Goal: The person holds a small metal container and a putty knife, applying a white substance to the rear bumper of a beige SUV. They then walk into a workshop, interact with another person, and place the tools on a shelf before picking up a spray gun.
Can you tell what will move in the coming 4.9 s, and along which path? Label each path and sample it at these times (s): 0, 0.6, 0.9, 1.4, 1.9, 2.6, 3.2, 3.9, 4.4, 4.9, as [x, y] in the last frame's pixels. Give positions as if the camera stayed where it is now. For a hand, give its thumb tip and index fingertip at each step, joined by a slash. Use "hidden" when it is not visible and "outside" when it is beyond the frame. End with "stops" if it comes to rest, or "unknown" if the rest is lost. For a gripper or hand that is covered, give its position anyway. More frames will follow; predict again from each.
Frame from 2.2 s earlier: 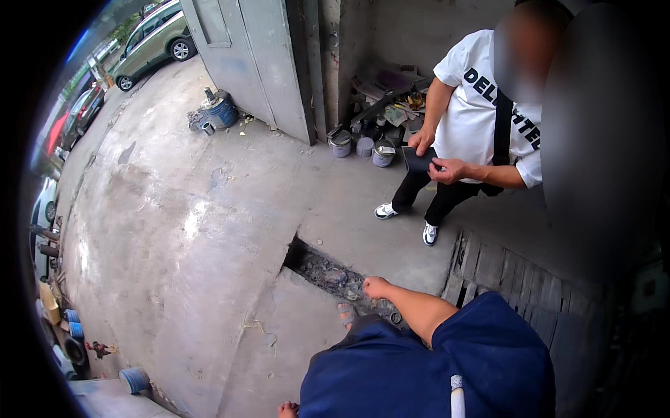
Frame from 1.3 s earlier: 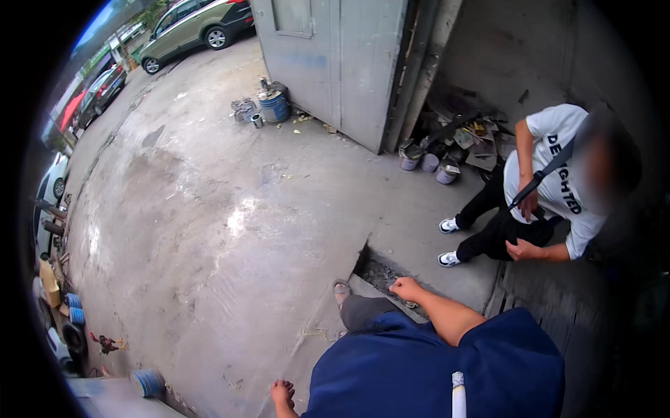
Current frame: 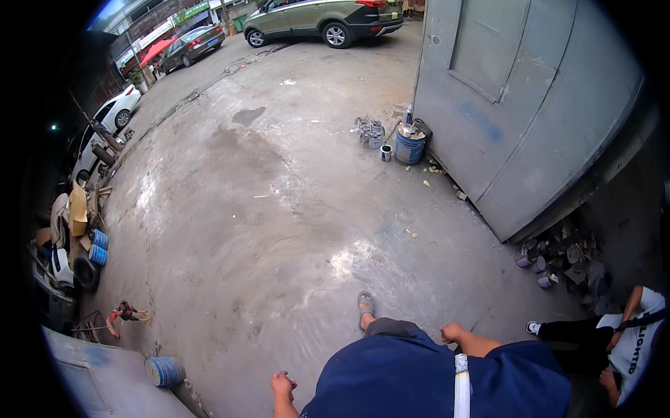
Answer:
paint can with grey mixing lid: hidden hidden hidden [366, 123] [366, 123] [366, 123] [357, 125] [350, 120] stops
paint can with grey mixing lid: hidden hidden hidden [376, 136] [376, 136] [376, 136] [376, 136] [377, 142] [363, 137] [363, 136]
left hand: [285, 376]/[287, 372] [269, 267]/[274, 268] [270, 209]/[272, 212] [288, 144]/[285, 147] [304, 115]/[302, 117] [352, 118]/[356, 115] [353, 131]/[348, 133] [349, 133]/[348, 130] stops
right hand: [439, 328]/[439, 333] [390, 231]/[390, 233] [385, 220]/[385, 223] [375, 163]/[375, 165] [377, 150]/[377, 151] [358, 135]/[361, 141] [358, 135]/[361, 139] [366, 144]/[365, 150] [353, 132]/[353, 138] [379, 134]/[382, 137]

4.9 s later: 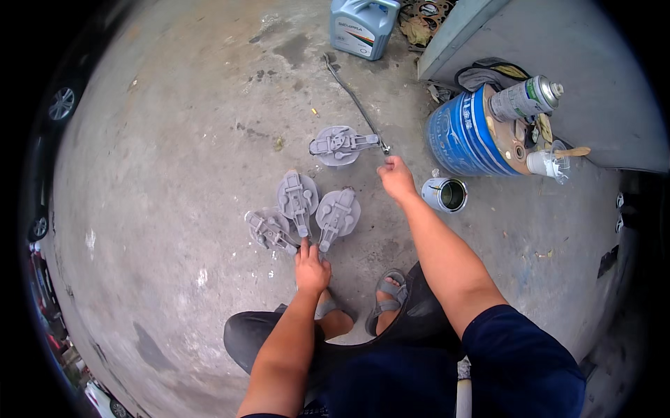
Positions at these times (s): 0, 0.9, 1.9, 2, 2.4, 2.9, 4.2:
paint can with grey mixing lid: [268, 228] [263, 228] [180, 395] [213, 408] outside [529, 378] [593, 372]
paint can with grey mixing lid: [297, 196] [295, 198] [166, 356] hidden hidden hidden [603, 353]
paint can with grey mixing lid: [338, 212] [333, 213] [212, 346] [215, 349] [362, 338] [526, 332] [589, 355]
paint can with grey mixing lid: [337, 145] [373, 152] outside outside outside outside [549, 412]
left hand: [323, 262]/[316, 246] [314, 248]/[308, 247] [182, 369]/[176, 355] [186, 373]/[181, 353] [362, 395]/[350, 360] [535, 368]/[539, 351] [595, 363]/[593, 359]
right hand: [378, 170]/[383, 163] [386, 171]/[395, 157] outside outside outside outside [551, 414]/[549, 415]

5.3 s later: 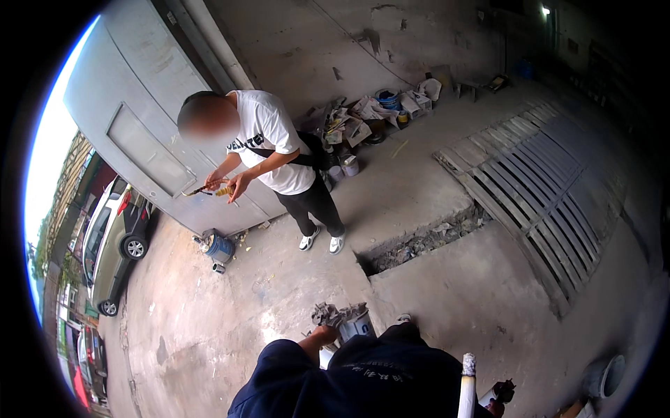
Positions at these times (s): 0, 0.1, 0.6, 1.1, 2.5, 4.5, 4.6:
paint can with grey mixing lid: [327, 353] [326, 358] [299, 358] [289, 324] [282, 299] [286, 334] [286, 332]
paint can with grey mixing lid: [327, 317] [322, 324] [290, 344] [267, 312] [264, 293] [270, 314] [270, 310]
paint can with grey mixing lid: [355, 323] [350, 327] [313, 333] [288, 296] [282, 277] [293, 302] [294, 299]
paint can with grey mixing lid: [498, 396] [507, 389] [474, 329] [428, 256] hidden [421, 263] [421, 266]
left hand: [339, 337]/[339, 337] [337, 339]/[335, 340] [309, 342]/[308, 351] [285, 313]/[285, 320] [279, 287]/[281, 296] [292, 313]/[289, 322] [292, 310]/[289, 320]
right hand: [490, 402]/[490, 403] [497, 393]/[498, 394] [465, 321]/[467, 322] [429, 265]/[432, 266] [383, 214]/[394, 215] [425, 270]/[426, 272] [425, 272]/[427, 273]

